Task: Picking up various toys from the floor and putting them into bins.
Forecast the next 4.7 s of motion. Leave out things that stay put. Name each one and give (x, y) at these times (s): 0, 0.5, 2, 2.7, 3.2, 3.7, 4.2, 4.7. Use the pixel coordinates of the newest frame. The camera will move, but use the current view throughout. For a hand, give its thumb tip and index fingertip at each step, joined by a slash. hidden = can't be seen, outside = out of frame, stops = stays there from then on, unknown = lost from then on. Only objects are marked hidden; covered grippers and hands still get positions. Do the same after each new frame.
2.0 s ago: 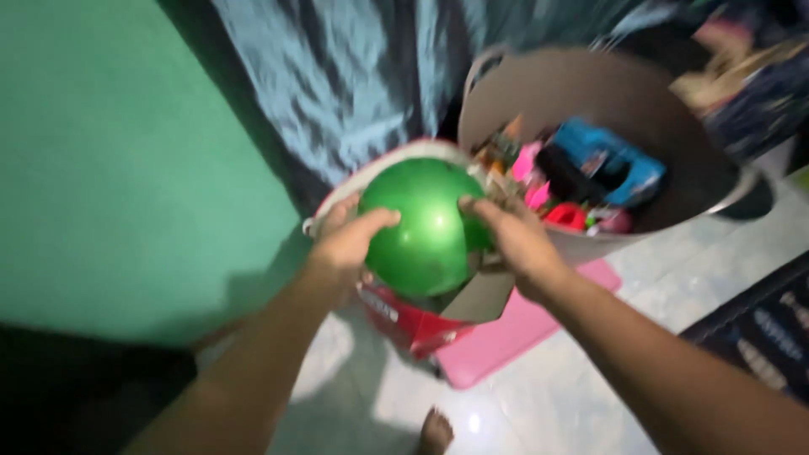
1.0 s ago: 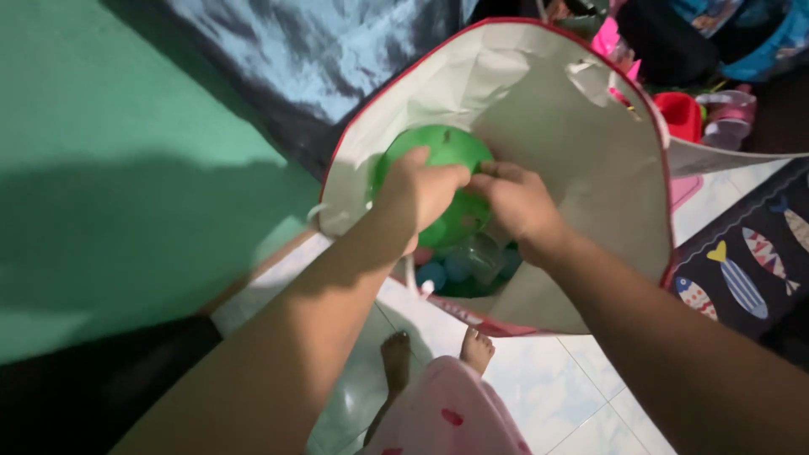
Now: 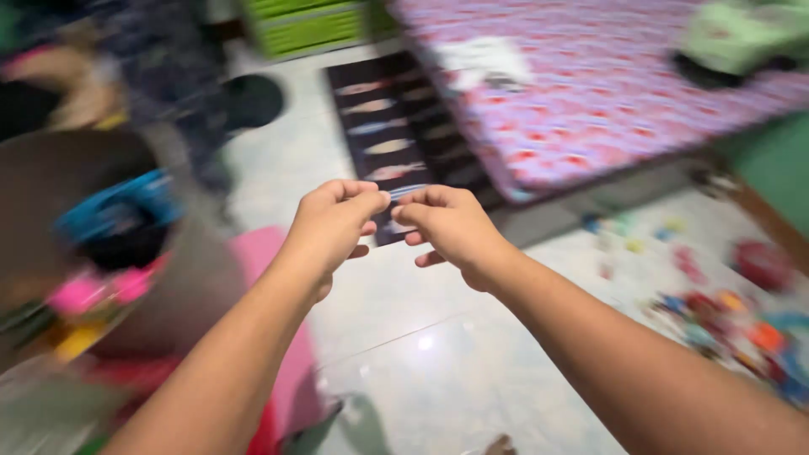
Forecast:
small black and white soccer ball: hidden (714, 213) (714, 213) (714, 213) (714, 213) (714, 213) (718, 221) (701, 235)
left hand: (382, 197)/(378, 195) (713, 232)/(689, 223) outside outside outside outside/(803, 176) (778, 196)/(766, 191) (782, 205)/(766, 195)
right hand: (396, 209)/(396, 212) (788, 255)/(769, 258) outside outside outside outside (795, 202)/(787, 210) (795, 200)/(774, 208)

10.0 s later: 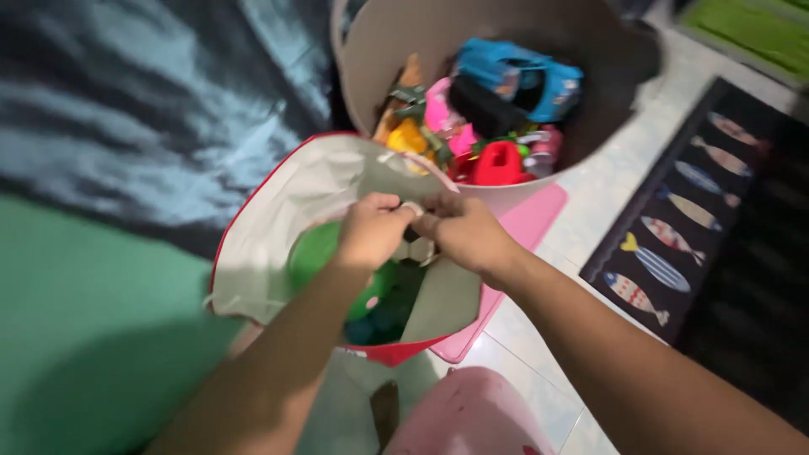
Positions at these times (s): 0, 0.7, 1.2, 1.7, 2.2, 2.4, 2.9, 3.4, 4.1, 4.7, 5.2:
left hand: (413, 208)/(402, 204) outside outside unknown
right hand: (417, 221)/(418, 206) outside outside unknown

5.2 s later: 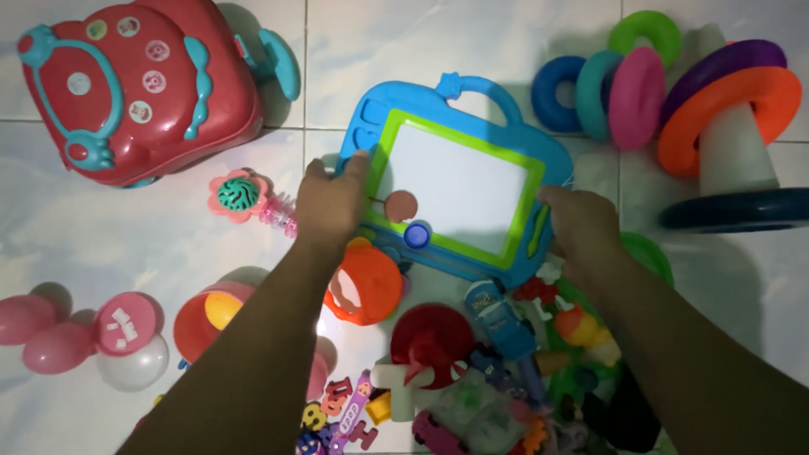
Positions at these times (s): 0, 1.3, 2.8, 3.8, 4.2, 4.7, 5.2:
blue and green magnetic drawing board: (453, 186) (471, 109) hidden hidden hidden hidden hidden
left hand: (364, 155)/(335, 166) (117, 45)/(191, 126) unknown
right hand: (543, 190)/(539, 204) (742, 166)/(806, 88) unknown

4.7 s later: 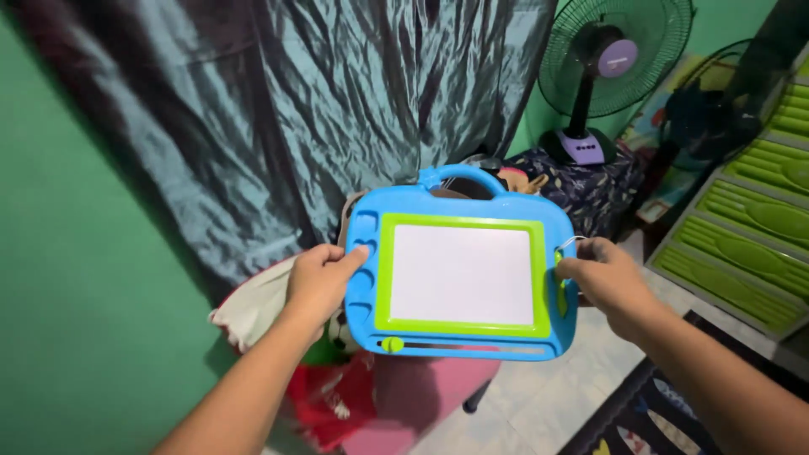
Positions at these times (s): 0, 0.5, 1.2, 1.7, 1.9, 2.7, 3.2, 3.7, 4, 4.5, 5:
blue and green magnetic drawing board: (461, 272) (439, 242) (382, 223) (371, 212) (368, 209) (363, 204) (365, 202) (389, 196) hidden hidden hidden
left hand: (365, 250)/(356, 264) (353, 252)/(348, 258) (334, 271)/(330, 262) (318, 242)/(316, 237) (319, 226)/(314, 221) (337, 209)/(327, 193) (372, 215)/(356, 202) (473, 218)/(468, 208) (571, 261)/(571, 252) outside outside
right hand: (561, 264)/(564, 252) (523, 230)/(525, 211) (438, 216)/(436, 201) (423, 216)/(425, 206) (420, 223)/(423, 213) (408, 226)/(419, 214) (416, 211)/(430, 202) (520, 244)/(543, 245) (602, 305)/(634, 316) outside unknown

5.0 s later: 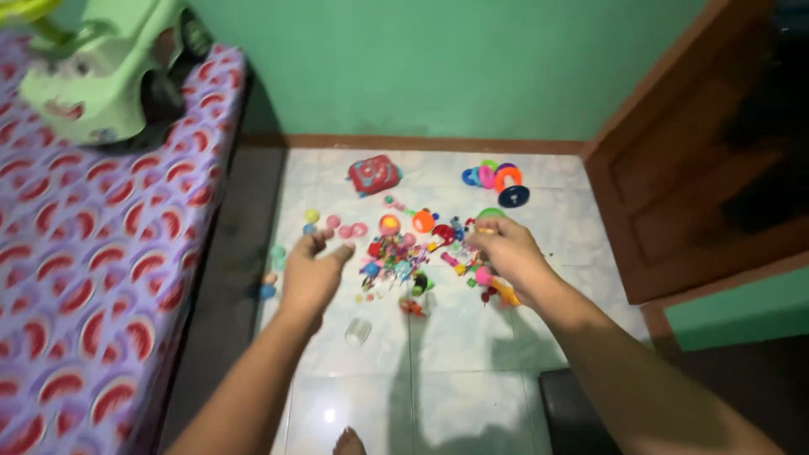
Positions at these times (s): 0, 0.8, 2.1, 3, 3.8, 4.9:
small red boxy toy: (375, 249) (375, 249) (375, 249) (375, 249) (395, 259) (413, 233)
left hand: (350, 247)/(332, 233) (489, 190)/(471, 189) (461, 223)/(447, 226) (398, 234)/(389, 238) (402, 260)/(390, 255) (418, 228)/(411, 232)
right hand: (471, 237)/(478, 224) (573, 196)/(576, 198) (496, 217)/(498, 221) (423, 230)/(424, 229) (414, 244)/(414, 243) (434, 231)/(435, 223)

